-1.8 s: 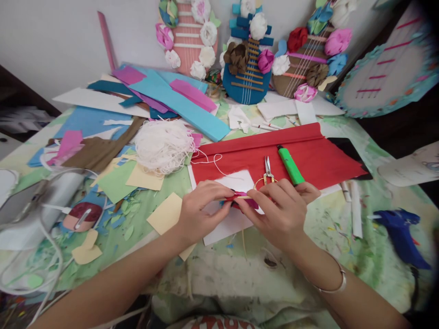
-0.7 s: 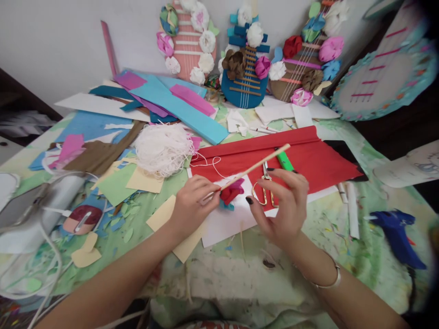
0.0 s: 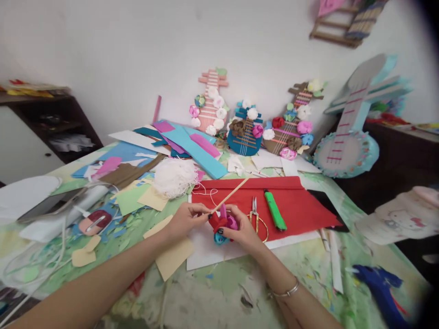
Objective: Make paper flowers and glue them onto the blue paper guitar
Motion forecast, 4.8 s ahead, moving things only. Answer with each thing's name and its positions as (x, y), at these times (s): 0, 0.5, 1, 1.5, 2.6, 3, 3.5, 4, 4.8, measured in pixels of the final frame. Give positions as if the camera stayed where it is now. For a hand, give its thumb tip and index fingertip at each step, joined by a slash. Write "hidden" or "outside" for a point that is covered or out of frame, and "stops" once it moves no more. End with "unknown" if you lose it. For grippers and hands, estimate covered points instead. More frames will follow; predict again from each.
pink, red and blue paper flower: (222, 225) (228, 231) (238, 233) (235, 232) (235, 230) (234, 231) (232, 236) (227, 243) (227, 247)
thin wooden stick: (228, 196) (228, 204) (233, 211) (232, 210) (231, 208) (230, 209) (240, 214) (251, 219) (255, 229)
left hand: (211, 216)/(213, 220) (219, 221)/(220, 221) (227, 224)/(227, 223) (226, 225)/(224, 222) (225, 224)/(223, 221) (225, 224)/(223, 220) (227, 231)/(222, 225) (227, 239)/(219, 229) (228, 244)/(218, 232)
right hand: (219, 229)/(219, 211) (228, 227)/(228, 219) (236, 233)/(238, 219) (233, 232)/(235, 219) (233, 234)/(233, 220) (237, 221)/(231, 218) (235, 220)/(233, 221) (238, 214)/(228, 225) (232, 230)/(233, 234)

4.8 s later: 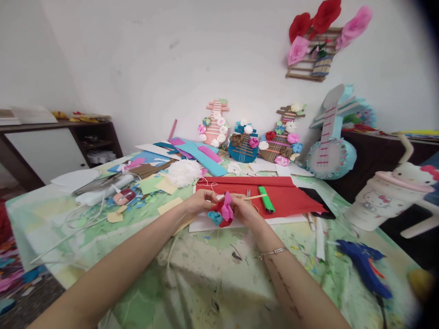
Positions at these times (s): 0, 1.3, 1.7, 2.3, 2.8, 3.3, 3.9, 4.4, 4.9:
pink, red and blue paper flower: (222, 212) (224, 212) (222, 208) (221, 207) (222, 205) (225, 191) (219, 188) stops
thin wooden stick: (243, 198) (244, 200) (241, 196) (241, 198) (239, 196) (237, 180) (227, 177) stops
left hand: (222, 208)/(215, 204) (223, 206)/(224, 210) (222, 204)/(220, 204) (220, 201)/(219, 201) (219, 199)/(220, 197) (222, 190)/(220, 189) (215, 185)/(214, 185) stops
right hand: (225, 198)/(226, 204) (226, 206)/(225, 203) (230, 193)/(230, 199) (228, 198)/(227, 197) (228, 199)/(229, 196) (232, 180)/(232, 184) (225, 176)/(224, 180) stops

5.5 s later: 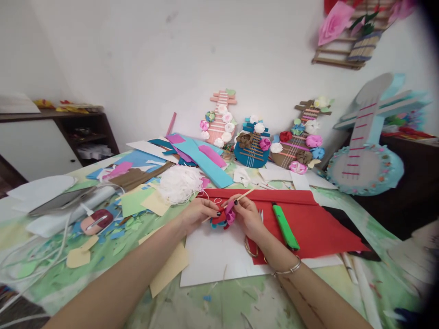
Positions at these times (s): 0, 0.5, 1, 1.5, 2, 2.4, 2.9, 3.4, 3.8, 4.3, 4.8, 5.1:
pink, red and blue paper flower: (224, 216) (225, 214) (223, 219) (225, 220) (224, 221) (224, 220) (224, 219) (221, 207) (222, 208) (220, 210) stops
thin wooden stick: (232, 203) (233, 201) (235, 202) (238, 204) (237, 205) (238, 204) (237, 204) (226, 191) (229, 195) (227, 196) (230, 197) (230, 198)
left hand: (219, 217)/(219, 211) (222, 216)/(220, 213) (222, 216)/(219, 216) (224, 212)/(221, 216) (222, 217)/(222, 219) (221, 216)/(222, 218) (221, 216)/(221, 217) (219, 205)/(218, 203) (221, 208)/(219, 207) stops
right hand: (233, 202)/(231, 203) (236, 198)/(230, 202) (223, 210)/(228, 203) (225, 210)/(227, 210) (225, 213)/(226, 210) (226, 211)/(227, 208) (228, 208)/(228, 206) (225, 206)/(228, 204) (222, 210)/(224, 214) (223, 211)/(223, 213) (220, 214)/(221, 218) (220, 217)/(219, 216)

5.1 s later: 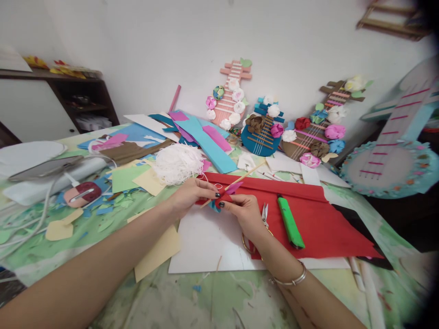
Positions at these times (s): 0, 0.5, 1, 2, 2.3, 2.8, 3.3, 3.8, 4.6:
thin wooden stick: (233, 184) (234, 183) (236, 190) (237, 191) (237, 191) (237, 191) (237, 191) (239, 190) (243, 188)
left hand: (220, 197)/(218, 195) (218, 198)/(217, 197) (219, 202)/(219, 201) (220, 202)/(220, 202) (220, 202)/(220, 203) (219, 202)/(220, 202) (219, 202)/(218, 203) (221, 202)/(222, 201) (227, 217)/(227, 191)
right hand: (220, 204)/(218, 203) (244, 184)/(244, 190) (248, 178)/(245, 183) (249, 179)/(248, 186) (249, 178)/(248, 185) (250, 178)/(248, 186) (252, 177)/(251, 186) (256, 176)/(256, 185) (265, 172)/(265, 186)

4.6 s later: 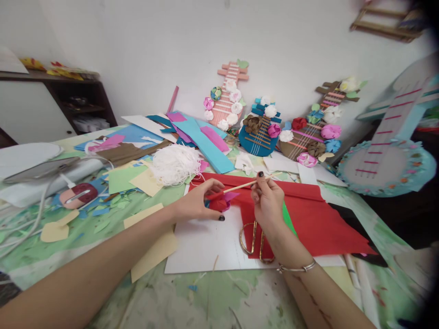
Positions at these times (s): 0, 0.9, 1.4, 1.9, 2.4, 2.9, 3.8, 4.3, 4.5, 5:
pink, red and blue paper flower: (219, 201) (215, 188) (217, 195) (216, 201) (217, 207) (217, 211) (219, 209) (222, 208) (220, 207) (219, 205)
thin wooden stick: (239, 187) (260, 179) (240, 190) (239, 193) (242, 202) (242, 203) (238, 200) stops
left hand: (223, 217)/(224, 191) (218, 192)/(218, 182) (223, 197)/(226, 183) (224, 196)/(224, 191) (219, 205)/(221, 197) (219, 204)/(216, 201) (218, 206)/(220, 194) (226, 204)/(223, 194) (225, 199)/(221, 190) (225, 195)/(221, 188)
right hand: (260, 172)/(260, 186) (260, 171)/(253, 183) (229, 195)/(229, 195) (229, 199)/(228, 200) (226, 204)/(228, 205) (228, 205)/(230, 205) (229, 203)/(224, 199) (231, 200)/(227, 199) (231, 201)/(228, 200) (225, 198)/(225, 196)

